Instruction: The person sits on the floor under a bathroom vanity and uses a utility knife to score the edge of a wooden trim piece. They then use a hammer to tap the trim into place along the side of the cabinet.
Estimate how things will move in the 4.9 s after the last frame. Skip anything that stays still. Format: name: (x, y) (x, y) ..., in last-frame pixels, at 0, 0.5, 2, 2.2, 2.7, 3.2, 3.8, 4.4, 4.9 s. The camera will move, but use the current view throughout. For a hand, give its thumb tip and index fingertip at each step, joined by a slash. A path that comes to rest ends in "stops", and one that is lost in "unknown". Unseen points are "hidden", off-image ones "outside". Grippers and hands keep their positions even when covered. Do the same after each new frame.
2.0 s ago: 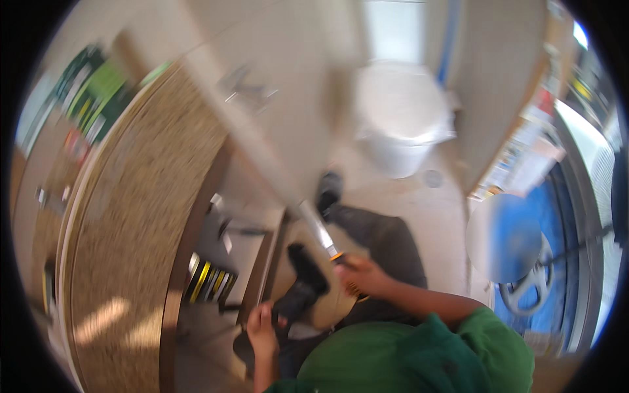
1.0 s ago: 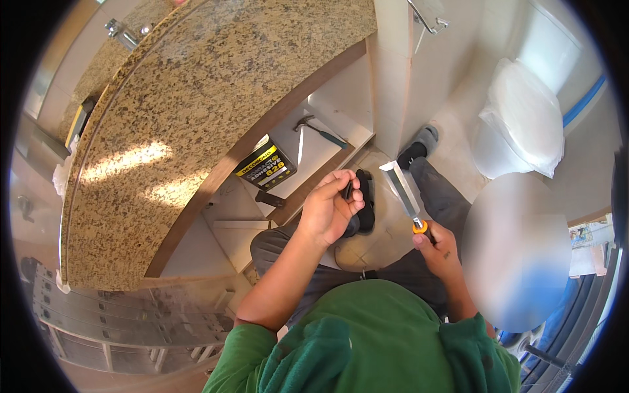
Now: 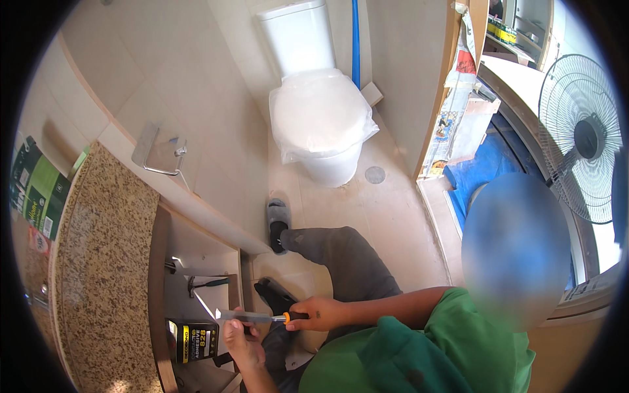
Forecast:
chisel with black and yellow handle: (279, 318) (288, 326) (294, 323) (295, 323) (297, 327) stops
small black chisel blade cap: (247, 330) (213, 341) (217, 339) (220, 338) (225, 339) (223, 343) (226, 338) (224, 337) (230, 337)
left hand: (235, 319)/(240, 315) (196, 332)/(203, 331) (190, 337)/(205, 320) (193, 336)/(208, 319) (201, 336)/(212, 318) (202, 342)/(205, 323) (227, 335)/(227, 323) (227, 333)/(226, 323) (224, 336)/(232, 326)
right hand: (289, 329)/(302, 320) (300, 335)/(313, 328) (302, 333)/(309, 326) (302, 332)/(310, 325) (304, 335)/(314, 329) (305, 337)/(316, 333) (300, 339)/(308, 336) stops

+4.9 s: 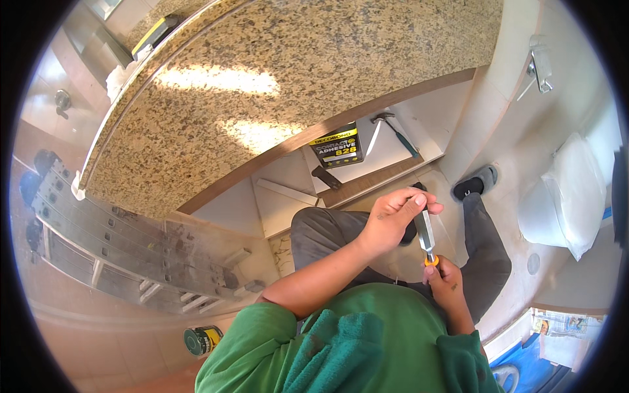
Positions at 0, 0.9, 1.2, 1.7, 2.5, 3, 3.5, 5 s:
chisel with black and yellow handle: (430, 256) (422, 245) (395, 214) (365, 190) (379, 210) (385, 227) (380, 228) (387, 232)
small black chisel blade cap: (420, 204) (413, 179) (371, 146) (328, 136) (348, 138) (354, 151) (350, 149) (363, 160)
left hand: (420, 198)/(433, 201) (327, 152)/(338, 152) (379, 176)/(397, 177) (360, 158)/(364, 154) (373, 174)/(383, 171) (348, 155)/(367, 145) (344, 153)/(364, 146) (364, 158)/(376, 163)
right hand: (426, 266)/(424, 269) (414, 268)/(412, 257) (394, 240)/(388, 239) (384, 230)/(374, 234) (384, 255)/(383, 252) (390, 272)/(389, 266) (383, 274)/(385, 268) (388, 267)/(390, 278)

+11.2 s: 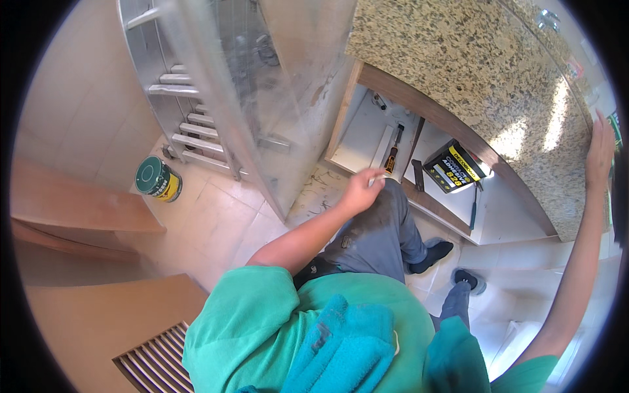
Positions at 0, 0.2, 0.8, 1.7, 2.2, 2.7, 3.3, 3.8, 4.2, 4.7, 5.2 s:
left hand: (380, 182)/(380, 172) (367, 130)/(364, 116) (378, 89)/(360, 64) (377, 111)/(362, 86) (411, 178)/(412, 183) (421, 221)/(413, 230) stops

